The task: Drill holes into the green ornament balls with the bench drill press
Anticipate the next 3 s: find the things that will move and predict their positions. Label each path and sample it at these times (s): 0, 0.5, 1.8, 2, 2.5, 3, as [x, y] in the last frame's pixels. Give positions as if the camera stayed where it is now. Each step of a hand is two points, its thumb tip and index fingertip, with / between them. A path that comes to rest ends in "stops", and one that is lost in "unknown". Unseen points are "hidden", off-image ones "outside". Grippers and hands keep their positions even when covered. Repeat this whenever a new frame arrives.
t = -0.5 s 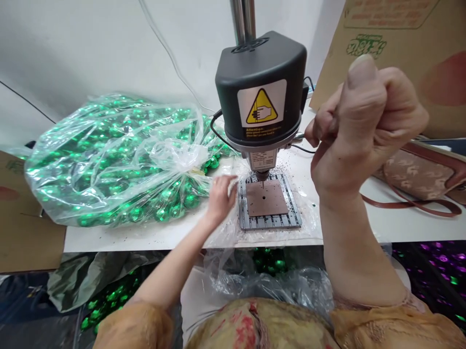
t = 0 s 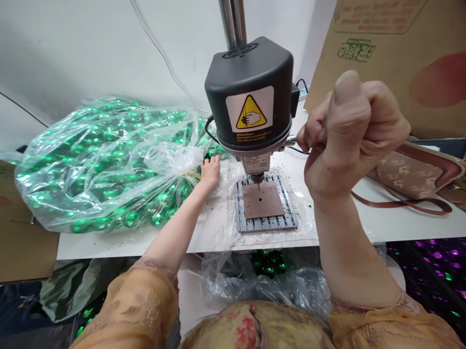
green ornament ball: [210, 156] [224, 175] [257, 192] [259, 194] stops
drill press feed lever: [293, 141] [293, 144] [300, 146] [304, 146] [299, 145] [295, 147]
left hand: [215, 169]/[219, 163] [232, 181]/[224, 165] [260, 197]/[254, 181] [265, 201]/[257, 183] stops
right hand: [347, 79]/[328, 141] [348, 82]/[329, 142] [352, 87]/[334, 143] [353, 86]/[334, 142] [346, 121]/[330, 164] [338, 152]/[333, 179]

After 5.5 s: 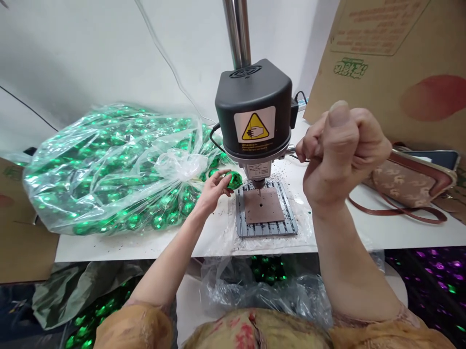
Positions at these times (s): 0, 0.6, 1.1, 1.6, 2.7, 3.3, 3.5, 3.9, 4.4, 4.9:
green ornament ball: [234, 180] [258, 196] [259, 199] [262, 200] [263, 199] [260, 207] [280, 261] hidden hidden hidden
green ornament ball: hidden [224, 181] [224, 181] [224, 181] [224, 181] [224, 181] [224, 181] [222, 180] [245, 196] [259, 201]
left hand: [232, 173]/[231, 171] [260, 202]/[254, 188] [264, 205]/[259, 190] [268, 206]/[258, 193] [268, 206]/[258, 193] [268, 214]/[256, 203] [289, 277]/[284, 255] [231, 182]/[231, 177] [246, 197]/[239, 183] [262, 205]/[255, 188]
right hand: [339, 110]/[324, 155] [340, 108]/[329, 150] [341, 110]/[329, 150] [340, 122]/[330, 162] [317, 177]/[320, 193] [329, 92]/[330, 147] [331, 92]/[329, 143] [336, 108]/[326, 152] stops

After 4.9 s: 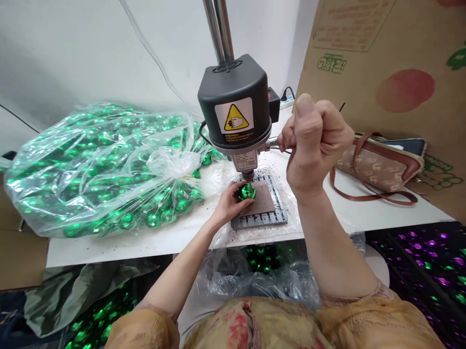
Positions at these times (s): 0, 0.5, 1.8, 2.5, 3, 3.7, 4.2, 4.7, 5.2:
green ornament ball: [247, 192] [252, 192] [250, 191] [270, 258] hidden hidden hidden hidden hidden
green ornament ball: hidden hidden hidden hidden hidden [234, 189] [243, 190] [250, 190] [253, 192]
left hand: [253, 198]/[246, 182] [259, 200]/[250, 184] [260, 201]/[249, 185] [282, 280]/[277, 253] unknown
right hand: [302, 100]/[304, 141] [303, 109]/[305, 147] [291, 166]/[302, 185] [297, 79]/[303, 126] [301, 87]/[299, 135] [302, 95]/[301, 140] stops

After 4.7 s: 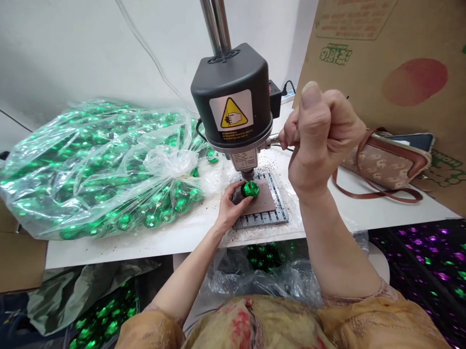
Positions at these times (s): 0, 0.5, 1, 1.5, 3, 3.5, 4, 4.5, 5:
green ornament ball: [212, 155] [212, 155] [212, 155] [212, 155] [210, 159] [221, 170] [240, 191] [246, 191] [251, 192]
left hand: [252, 195]/[244, 182] [259, 196]/[248, 185] [259, 198]/[249, 185] [259, 198]/[249, 186] [222, 160]/[219, 156] unknown
right hand: [310, 90]/[309, 137] [311, 89]/[309, 138] [309, 135]/[312, 169] [303, 154]/[309, 177] [307, 83]/[303, 139] [306, 90]/[306, 142] [309, 90]/[307, 137] [311, 95]/[309, 142] [310, 99]/[309, 142]

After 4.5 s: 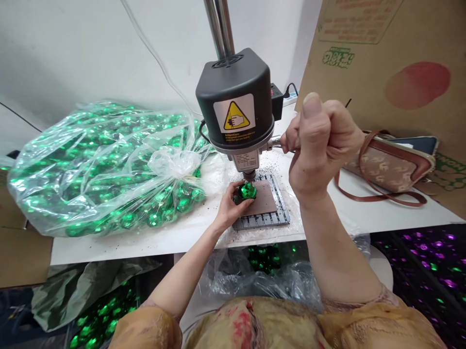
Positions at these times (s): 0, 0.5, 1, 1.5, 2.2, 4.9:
left hand: [254, 198]/[246, 182] [259, 197]/[250, 183] [261, 199]/[250, 186] [261, 199]/[250, 185] [261, 199]/[250, 185] [228, 177]/[222, 169]
right hand: [311, 99]/[310, 144] [309, 103]/[309, 144] [308, 129]/[307, 164] [304, 152]/[310, 178] [297, 165]/[308, 187] [309, 102]/[303, 146]

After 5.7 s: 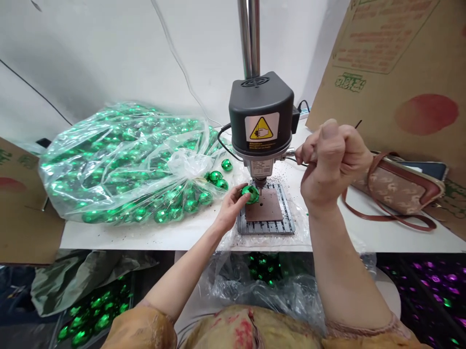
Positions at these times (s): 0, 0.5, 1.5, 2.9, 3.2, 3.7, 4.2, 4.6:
green ornament ball: [250, 195] [258, 198] [262, 200] hidden hidden hidden hidden hidden
green ornament ball: [221, 184] [221, 184] [221, 184] [221, 184] [224, 184] [248, 198] [254, 195] [259, 193]
left hand: [250, 191]/[248, 183] [264, 204]/[257, 189] [268, 206]/[260, 192] [260, 236]/[263, 227] [227, 189]/[227, 179] [244, 198]/[241, 189] [255, 197]/[246, 188] [261, 200]/[253, 189]
right hand: [328, 125]/[319, 159] [330, 127]/[320, 160] [324, 154]/[322, 183] [326, 80]/[317, 123] [325, 80]/[317, 125] [321, 78]/[320, 124] [329, 88]/[324, 125] [329, 93]/[325, 125]

